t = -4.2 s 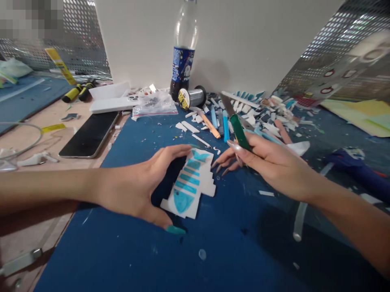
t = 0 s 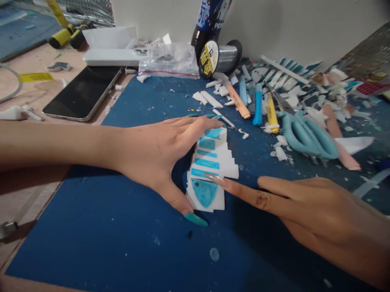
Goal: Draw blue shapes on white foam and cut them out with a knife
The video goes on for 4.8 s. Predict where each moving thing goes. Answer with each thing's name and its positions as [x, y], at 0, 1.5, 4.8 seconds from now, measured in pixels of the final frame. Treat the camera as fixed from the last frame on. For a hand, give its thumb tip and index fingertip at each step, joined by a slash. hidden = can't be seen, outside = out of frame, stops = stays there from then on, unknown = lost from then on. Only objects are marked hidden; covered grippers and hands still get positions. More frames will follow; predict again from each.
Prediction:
left hand: [190, 215]/[220, 125] [195, 222]/[232, 133] [200, 223]/[230, 139]

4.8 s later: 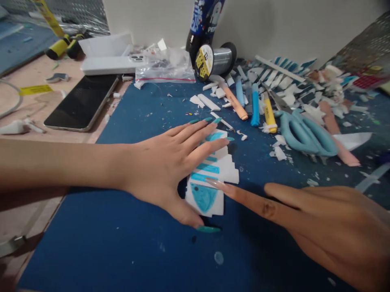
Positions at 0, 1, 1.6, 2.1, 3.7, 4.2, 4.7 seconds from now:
white foam piece with blue stripes: [214, 165] [214, 165] [214, 165] [214, 165] [214, 165] [222, 162] [242, 126]
small foam piece with blue fish head: hidden hidden hidden hidden [211, 208] [220, 215] [193, 114]
left hand: [203, 227]/[228, 142] [200, 224]/[226, 139] [201, 223]/[225, 140] [202, 231]/[226, 137] [202, 226]/[227, 137] [203, 229]/[231, 126] unknown

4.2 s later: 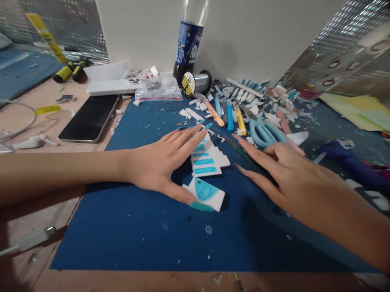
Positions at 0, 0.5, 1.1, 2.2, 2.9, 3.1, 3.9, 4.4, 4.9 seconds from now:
white foam piece with blue stripes: [207, 157] [214, 132] [203, 171] [199, 177] [206, 182] [211, 188] [212, 178] [213, 187] [213, 178]
green craft knife: [249, 157] hidden hidden [260, 161] stops
small foam piece with blue fish head: [207, 193] [182, 125] [190, 153] hidden hidden hidden [198, 153] stops
left hand: [196, 206]/[211, 131] [177, 129]/[202, 105] [192, 133]/[176, 143] [191, 132]/[182, 145] [200, 139]/[200, 152] [200, 142]/[199, 157] [201, 130]/[194, 141] [200, 135]/[197, 148] [200, 128]/[197, 139]
right hand: [248, 167]/[240, 139] [224, 129]/[225, 140] [213, 154]/[234, 170] [212, 161]/[235, 179] [234, 230]/[197, 159] [239, 233]/[209, 167] [224, 182]/[197, 153] [225, 195]/[203, 166] [225, 200]/[192, 150]

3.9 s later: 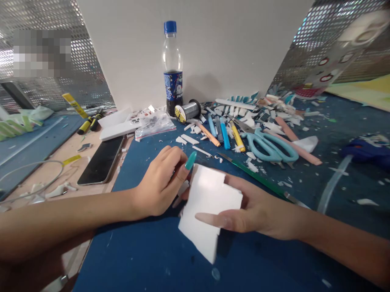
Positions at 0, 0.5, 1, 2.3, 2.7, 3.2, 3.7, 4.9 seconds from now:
white foam piece with blue stripes: [207, 209] [208, 221] [206, 210] [208, 233] [209, 236] [208, 241] [207, 241] [209, 248]
left hand: [187, 162]/[182, 173] [188, 166]/[185, 180] [180, 165]/[180, 174] [228, 213]/[167, 169] unknown
right hand: [204, 219]/[185, 186] [208, 235]/[191, 200] [209, 240]/[182, 182] [187, 285]/[176, 193] [186, 268]/[181, 199] [186, 274]/[183, 195] [182, 283]/[179, 208] [183, 269]/[185, 194]

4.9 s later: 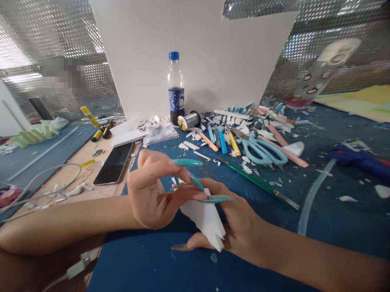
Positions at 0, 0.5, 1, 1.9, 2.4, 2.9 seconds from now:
white foam piece with blue stripes: [204, 217] [204, 216] [205, 219] [207, 218] [228, 212] [226, 211]
left hand: [210, 183]/[193, 160] [211, 193]/[198, 158] [207, 192]/[211, 154] [197, 167]/[191, 179] [197, 184]/[188, 195] [197, 183]/[190, 192]
right hand: [186, 247]/[188, 186] [186, 245]/[183, 196] [189, 266]/[188, 195] [225, 231]/[202, 203] [230, 165]/[190, 202] [233, 161]/[185, 187]

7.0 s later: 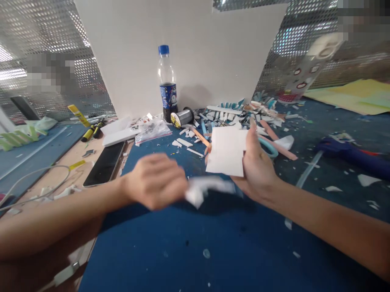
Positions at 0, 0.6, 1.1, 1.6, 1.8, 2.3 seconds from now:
white foam piece with blue stripes: [227, 151] [214, 153] [210, 157] [210, 171] [208, 167] [217, 157]
thin white backing film: [208, 187] [167, 144] [166, 144] [166, 144] [166, 144] hidden
left hand: [184, 167]/[169, 169] [170, 135]/[169, 143] [188, 160]/[184, 171] [190, 181]/[181, 187] [184, 170]/[178, 181] [175, 146]/[175, 155]
right hand: [246, 122]/[217, 128] [229, 128]/[205, 131] [224, 132]/[195, 140] [227, 129]/[200, 136] [225, 127]/[195, 134] [219, 128]/[212, 130]

